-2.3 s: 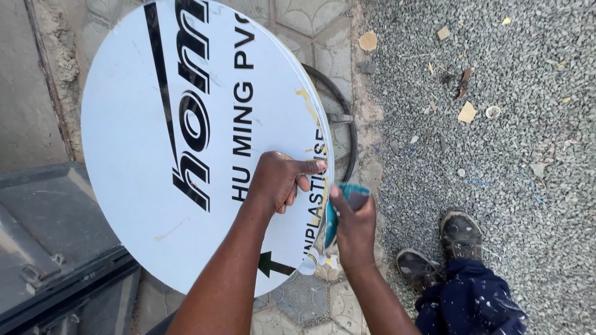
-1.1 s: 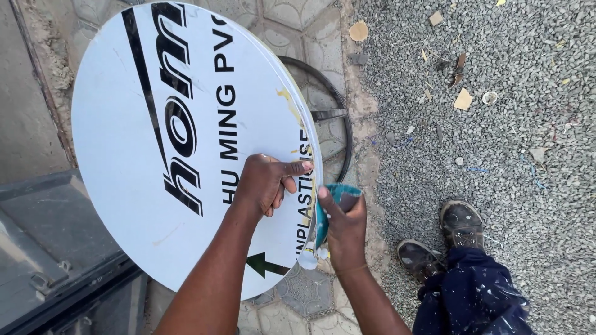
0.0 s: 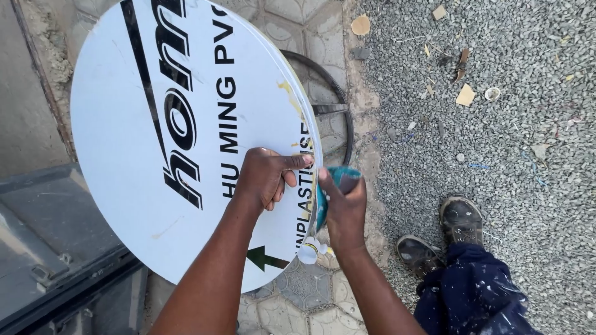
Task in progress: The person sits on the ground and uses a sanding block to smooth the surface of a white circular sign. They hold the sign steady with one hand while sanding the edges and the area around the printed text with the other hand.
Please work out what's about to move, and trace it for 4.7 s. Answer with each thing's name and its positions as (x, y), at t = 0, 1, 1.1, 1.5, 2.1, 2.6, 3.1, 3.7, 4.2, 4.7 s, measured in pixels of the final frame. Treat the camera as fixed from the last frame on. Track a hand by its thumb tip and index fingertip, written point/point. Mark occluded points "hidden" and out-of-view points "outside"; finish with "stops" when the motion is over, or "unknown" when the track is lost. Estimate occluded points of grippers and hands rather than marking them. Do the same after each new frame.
folded teal-backed sandpaper: (336, 185) (336, 174) (335, 172) (354, 196) (361, 189) (333, 180) (334, 192) (334, 179) (333, 193) (331, 201)
right hand: (318, 167)/(334, 172) (319, 159)/(331, 161) (319, 157)/(331, 159) (343, 204)/(362, 169) (361, 175)/(369, 164) (320, 165)/(328, 167) (321, 179)/(328, 181) (318, 163)/(326, 165) (321, 180)/(329, 184) (318, 187)/(331, 192)

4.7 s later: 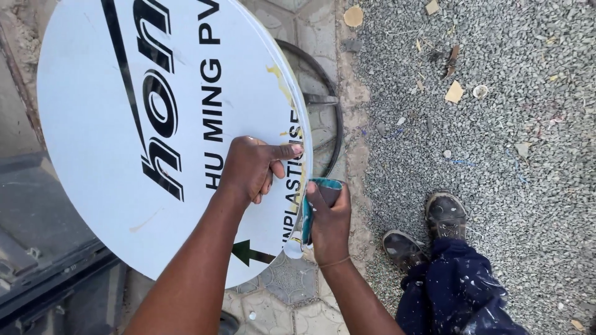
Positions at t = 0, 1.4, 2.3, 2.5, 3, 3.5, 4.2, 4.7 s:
folded teal-backed sandpaper: (320, 196) (304, 219) (327, 208) (325, 187) (319, 187) (323, 182) (323, 191) (331, 178)
left hand: (291, 148)/(283, 174) (291, 144)/(280, 172) (292, 145)/(282, 170) (291, 144)/(279, 170) (288, 167)/(273, 192) (296, 169)/(276, 198) stops
right hand: (308, 182)/(320, 188) (282, 215)/(308, 166) (313, 198)/(315, 186) (317, 175)/(318, 181) (308, 173)/(313, 175) (312, 163)/(320, 167) (314, 177)/(319, 180) (316, 166)/(336, 167)

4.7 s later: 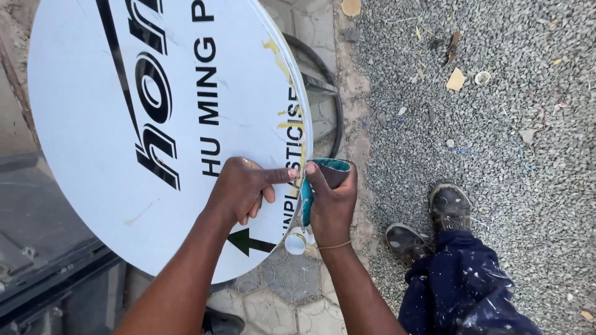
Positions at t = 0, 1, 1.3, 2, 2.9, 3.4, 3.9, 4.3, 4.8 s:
folded teal-backed sandpaper: (324, 179) (320, 194) (323, 179) (331, 186) (339, 185) (321, 173) (331, 180) (321, 179) (318, 200)
left hand: (290, 172)/(271, 201) (289, 173)/(267, 201) (288, 174)/(266, 202) (289, 168)/(268, 199) (286, 160)/(268, 197) stops
right hand: (309, 166)/(329, 167) (301, 182)/(322, 179) (312, 166)/(326, 171) (307, 180)/(315, 158) (338, 157)/(330, 161) (314, 146)/(317, 161) (324, 162)/(328, 171) (313, 163)/(320, 169) (303, 182)/(316, 189)

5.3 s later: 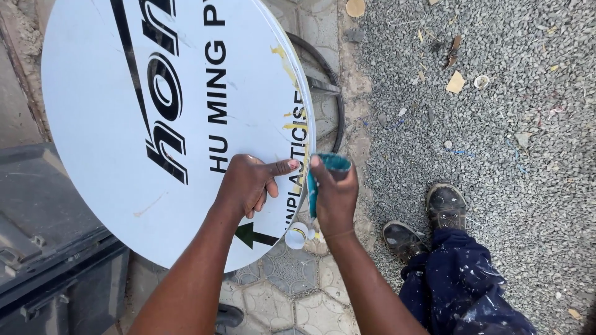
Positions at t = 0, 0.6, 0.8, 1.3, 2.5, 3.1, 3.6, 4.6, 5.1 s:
folded teal-backed sandpaper: (327, 173) (321, 200) (327, 161) (317, 198) (283, 242) (289, 236) (295, 185) (304, 197) (351, 179)
left hand: (293, 161)/(274, 194) (293, 161)/(273, 195) (292, 162)/(273, 197) (288, 157)/(271, 193) (284, 145)/(265, 189) (283, 144)/(262, 190) (278, 146)/(266, 189) (285, 148)/(264, 189) (282, 151)/(267, 193)
right hand: (313, 154)/(328, 159) (310, 179)/(317, 185) (311, 142)/(321, 149) (297, 196)/(325, 153) (262, 244)/(302, 180) (269, 236)/(301, 177) (271, 184)/(303, 144) (282, 196)/(302, 151) (357, 139)/(341, 162)

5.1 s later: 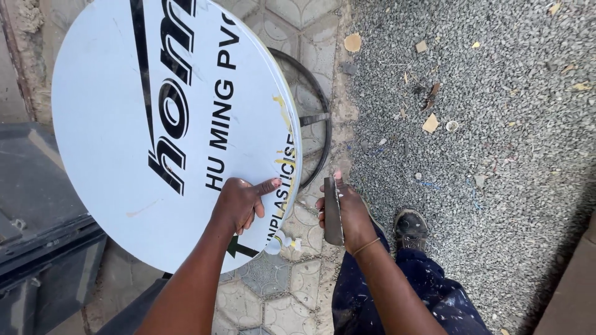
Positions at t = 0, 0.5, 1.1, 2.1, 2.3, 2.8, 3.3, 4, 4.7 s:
folded teal-backed sandpaper: (332, 208) (338, 177) (320, 150) (319, 167) (319, 147) (318, 145) (326, 160) (321, 157) (323, 165)
left hand: (277, 180)/(260, 215) (274, 149)/(258, 154) (302, 137)/(241, 86) (296, 132)/(238, 89) (295, 133)/(240, 90) (296, 132)/(240, 87) (293, 129)/(240, 88) (290, 126)/(239, 86) (293, 124)/(240, 85)
right hand: (340, 175)/(325, 192) (331, 161)/(332, 175) (303, 139)/(312, 144) (306, 159)/(313, 164) (304, 139)/(314, 144) (304, 133)/(314, 139) (318, 153)/(331, 151) (303, 156)/(317, 148) (307, 156)/(313, 155)

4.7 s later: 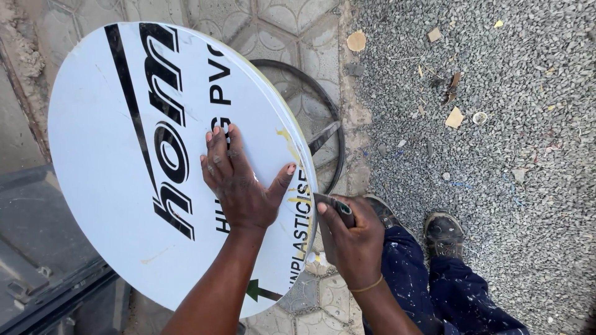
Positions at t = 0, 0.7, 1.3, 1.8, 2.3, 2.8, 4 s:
folded teal-backed sandpaper: (337, 211) (336, 210) (331, 187) (333, 212) (332, 202) (327, 206) (326, 200)
right hand: (318, 204)/(325, 198) (318, 205)/(325, 197) (314, 185)/(321, 176) (314, 211)/(323, 197) (315, 198)/(321, 189) (307, 206)/(318, 189) (306, 194)/(318, 182)

